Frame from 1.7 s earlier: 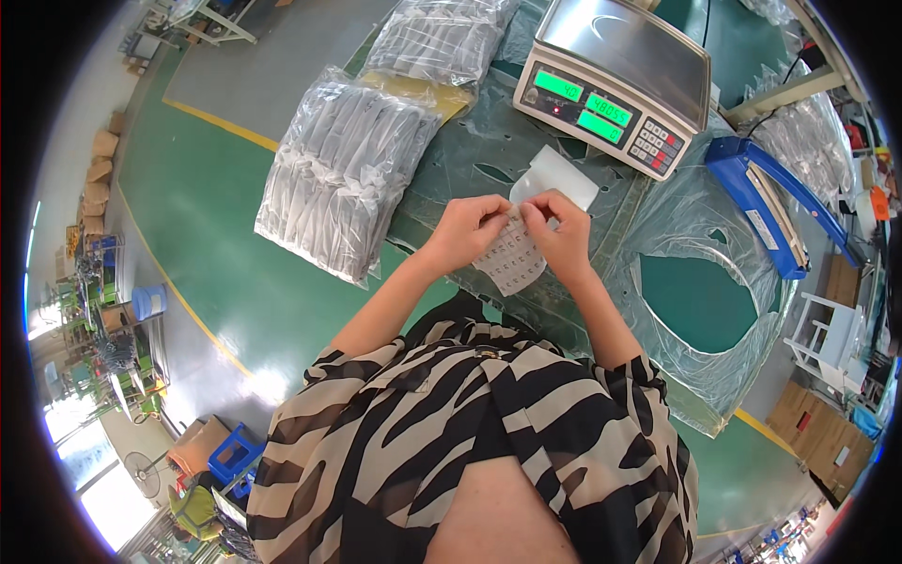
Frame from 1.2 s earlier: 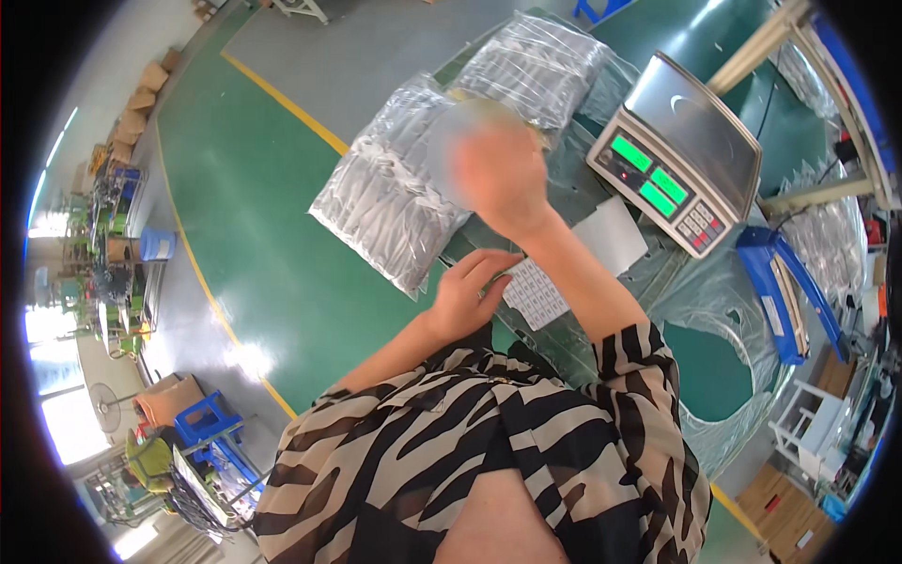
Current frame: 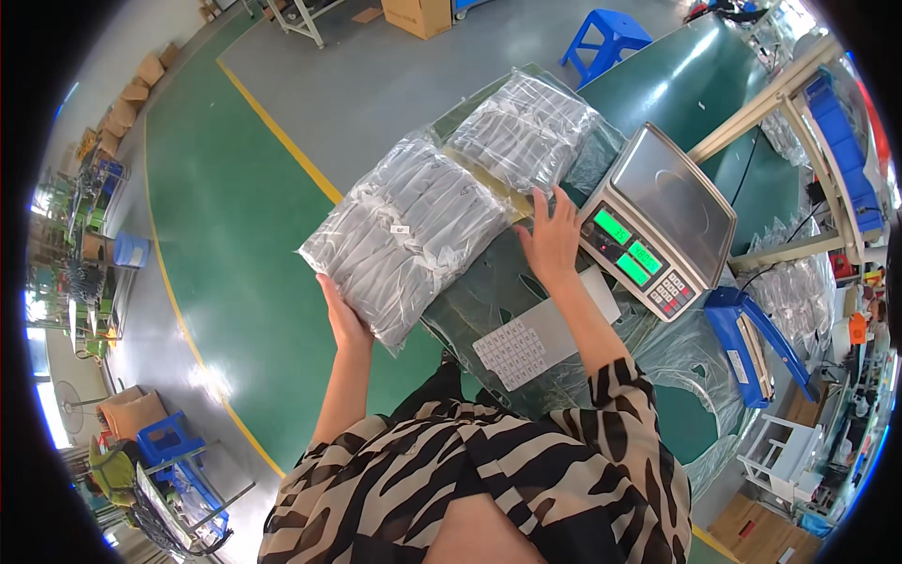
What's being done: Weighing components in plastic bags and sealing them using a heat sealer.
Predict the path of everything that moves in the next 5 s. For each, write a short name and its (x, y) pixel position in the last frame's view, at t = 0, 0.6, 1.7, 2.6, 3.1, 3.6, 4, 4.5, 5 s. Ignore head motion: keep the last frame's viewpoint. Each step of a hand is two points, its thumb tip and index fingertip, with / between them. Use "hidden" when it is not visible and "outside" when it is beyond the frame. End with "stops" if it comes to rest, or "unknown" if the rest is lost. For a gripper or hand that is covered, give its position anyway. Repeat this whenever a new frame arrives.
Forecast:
clear plastic bag of grey components: (524, 134) (528, 133) (549, 118) (685, 130) (688, 430) (678, 424) (679, 419) (758, 368) (702, 190)
left hand: (318, 275)/(342, 257) (332, 165)/(329, 154) (520, 163)/(497, 122) outside/(654, 11) (697, 375)/(706, 374) (692, 395)/(699, 393) (710, 374)/(710, 365) (677, 319)/(697, 342) (675, 131)/(664, 131)
right hand: (528, 220)/(544, 189) (557, 186)/(556, 168) (625, 103)/(609, 91) (829, 151)/(810, 125) (749, 453)/(744, 443) (720, 480)/(745, 464) (708, 438)/(718, 444) (865, 365)/(850, 366) (799, 237)/(787, 256)

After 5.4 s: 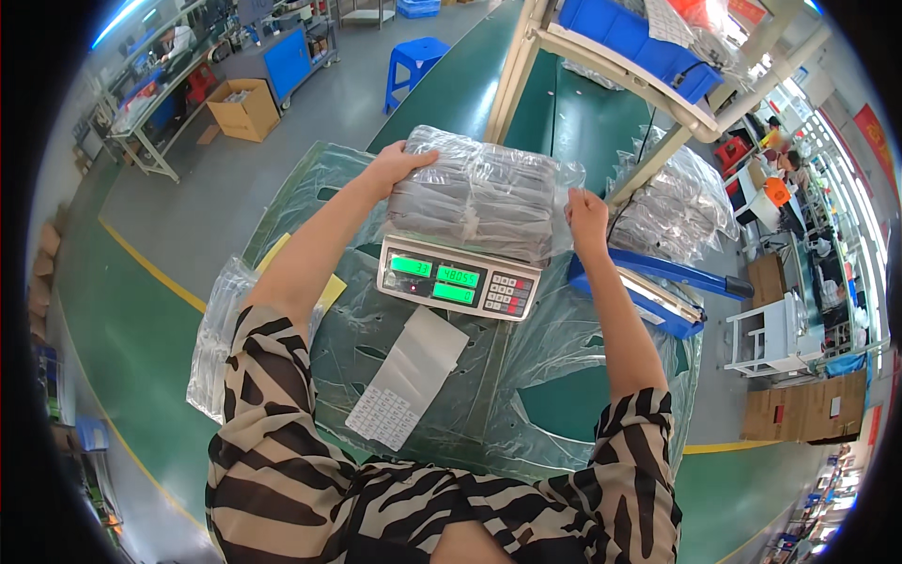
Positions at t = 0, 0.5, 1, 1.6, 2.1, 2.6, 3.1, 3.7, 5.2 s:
clear plastic bag of grey components: (218, 336) (218, 336) (264, 356) (280, 365) (278, 340) (317, 212) (318, 207) (298, 202) (298, 202)
left hand: (439, 151)/(425, 150) (153, 268)/(154, 262) (200, 352)/(229, 356) (220, 353)/(255, 362) (209, 326)/(243, 329) (265, 177)/(296, 195) (303, 207)/(313, 172) (354, 224)/(356, 205) (391, 391)/(376, 380)
right hand: (571, 190)/(569, 211) (569, 216)/(564, 213) (322, 328)/(320, 337) (332, 340)/(320, 344) (326, 311)/(317, 308) (372, 186)/(354, 193) (333, 191)/(368, 182) (634, 254)/(629, 257) (419, 409)/(416, 398)

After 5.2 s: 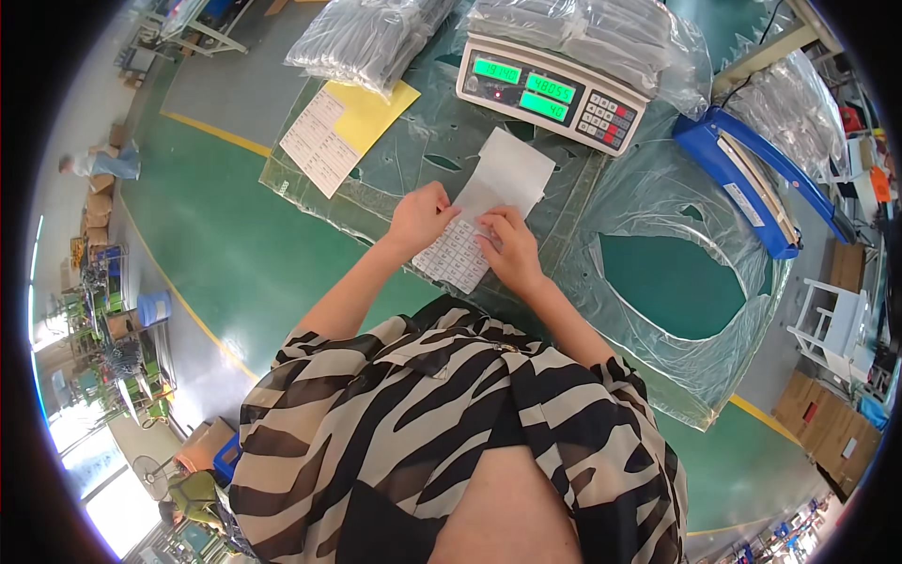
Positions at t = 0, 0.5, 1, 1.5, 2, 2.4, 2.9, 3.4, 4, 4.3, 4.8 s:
clear plastic bag of grey components: (585, 31) (585, 31) (585, 31) (585, 31) (585, 31) (585, 31) (583, 18) (587, 17) outside (765, 14) (812, 287)
left hand: (456, 215)/(441, 201) (463, 228)/(461, 208) (463, 225)/(461, 206) (463, 225)/(463, 206) (459, 228)/(456, 208) (452, 220)/(447, 201) (454, 60)/(449, 45) outside outside (673, 41)/outside (754, 308)/(765, 225)
right hand: (483, 237)/(482, 223) (477, 233)/(480, 220) (485, 243)/(489, 237) (487, 237)/(488, 231) outside/(614, 2) (610, 5)/(629, 6) (690, 61)/(688, 84) (670, 62)/(670, 79) unknown

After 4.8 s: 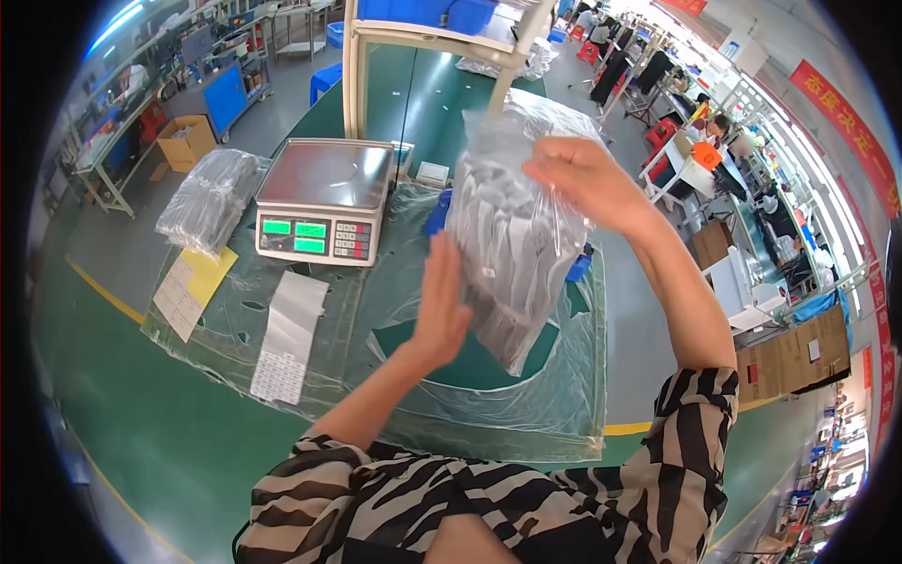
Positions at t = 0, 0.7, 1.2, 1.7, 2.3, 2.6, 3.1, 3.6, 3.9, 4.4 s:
clear plastic bag of grey components: (514, 247) (559, 325) (572, 335) (562, 334) (573, 348) (574, 346) (557, 336) (548, 302) (511, 287) (506, 294)
left hand: (480, 303)/(452, 237) (520, 253)/(522, 249) (521, 321)/(523, 306) (519, 326)/(518, 310) (529, 331)/(516, 316) (535, 329)/(523, 319) (534, 327)/(531, 296) (508, 244)/(522, 253) (482, 209)/(493, 217) (477, 213)/(481, 218)
right hand: (531, 164)/(561, 180) (609, 317)/(628, 309) (645, 337)/(655, 308) (614, 366)/(623, 349) (642, 377)/(661, 354) (618, 376)/(617, 332) (631, 342)/(610, 338) (631, 275)/(614, 279) (582, 237)/(567, 242) (567, 228)/(568, 238)

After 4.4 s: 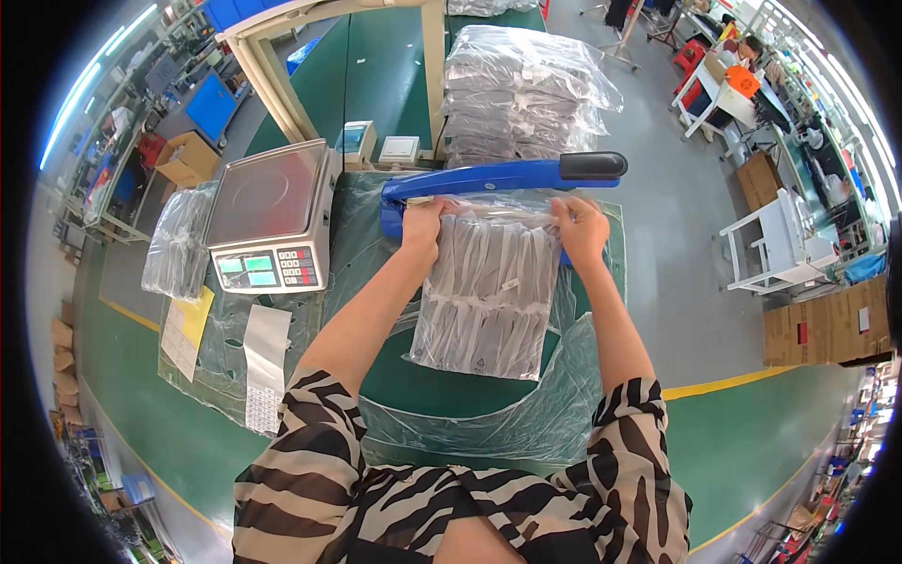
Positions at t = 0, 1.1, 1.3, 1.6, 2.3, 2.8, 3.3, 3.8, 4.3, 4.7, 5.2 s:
left hand: (439, 197)/(447, 201) (434, 225)/(435, 204) (475, 232)/(490, 212) (464, 206)/(478, 197) (439, 253)/(427, 225) (470, 262)/(456, 252) (467, 263)/(454, 255) (467, 263)/(452, 257) (464, 262)/(451, 258) stops
right hand: (557, 200)/(563, 211) (552, 200)/(557, 209) (551, 201)/(557, 209) (552, 205)/(558, 211) (549, 212)/(561, 216) (552, 210)/(562, 211) (562, 200)/(562, 194) (484, 191)/(478, 186) (481, 189)/(482, 183) (482, 188)/(483, 187) (582, 106)/(585, 141)

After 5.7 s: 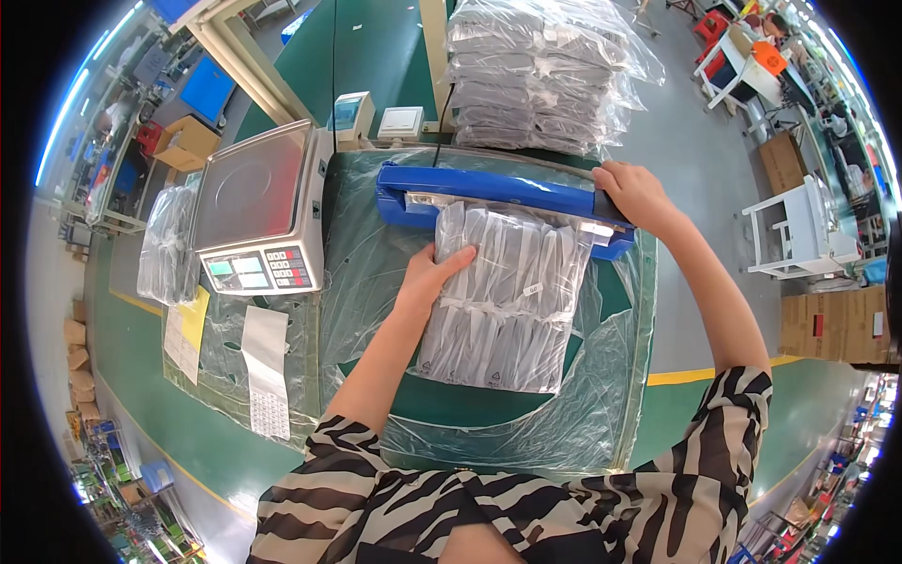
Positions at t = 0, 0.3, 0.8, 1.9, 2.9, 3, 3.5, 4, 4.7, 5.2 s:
clear plastic bag of grey components: (505, 299) (504, 300) (503, 298) (450, 345) (164, 245) (171, 243) (152, 253) stops
yellow sheet with white labels: (185, 333) (185, 333) (185, 333) (185, 333) (185, 333) (185, 333) (185, 335) (196, 329) (197, 329) (203, 335)
left hand: (470, 251)/(462, 246) (469, 253)/(460, 246) (468, 251)/(459, 244) (393, 328)/(392, 301) (142, 207)/(148, 207) (149, 208)/(152, 203) (167, 318)/(163, 315) (190, 325)/(177, 316) (185, 322)/(185, 321) (189, 341)/(194, 341)
right hand: (596, 170)/(604, 181) (595, 176)/(596, 180) (595, 173)/(598, 172) (509, 354)/(525, 317) (156, 215)/(178, 203) (165, 211)/(189, 205) (205, 294)/(212, 281) (218, 306)/(223, 288) (214, 320)/(219, 325) (229, 319)/(231, 323)

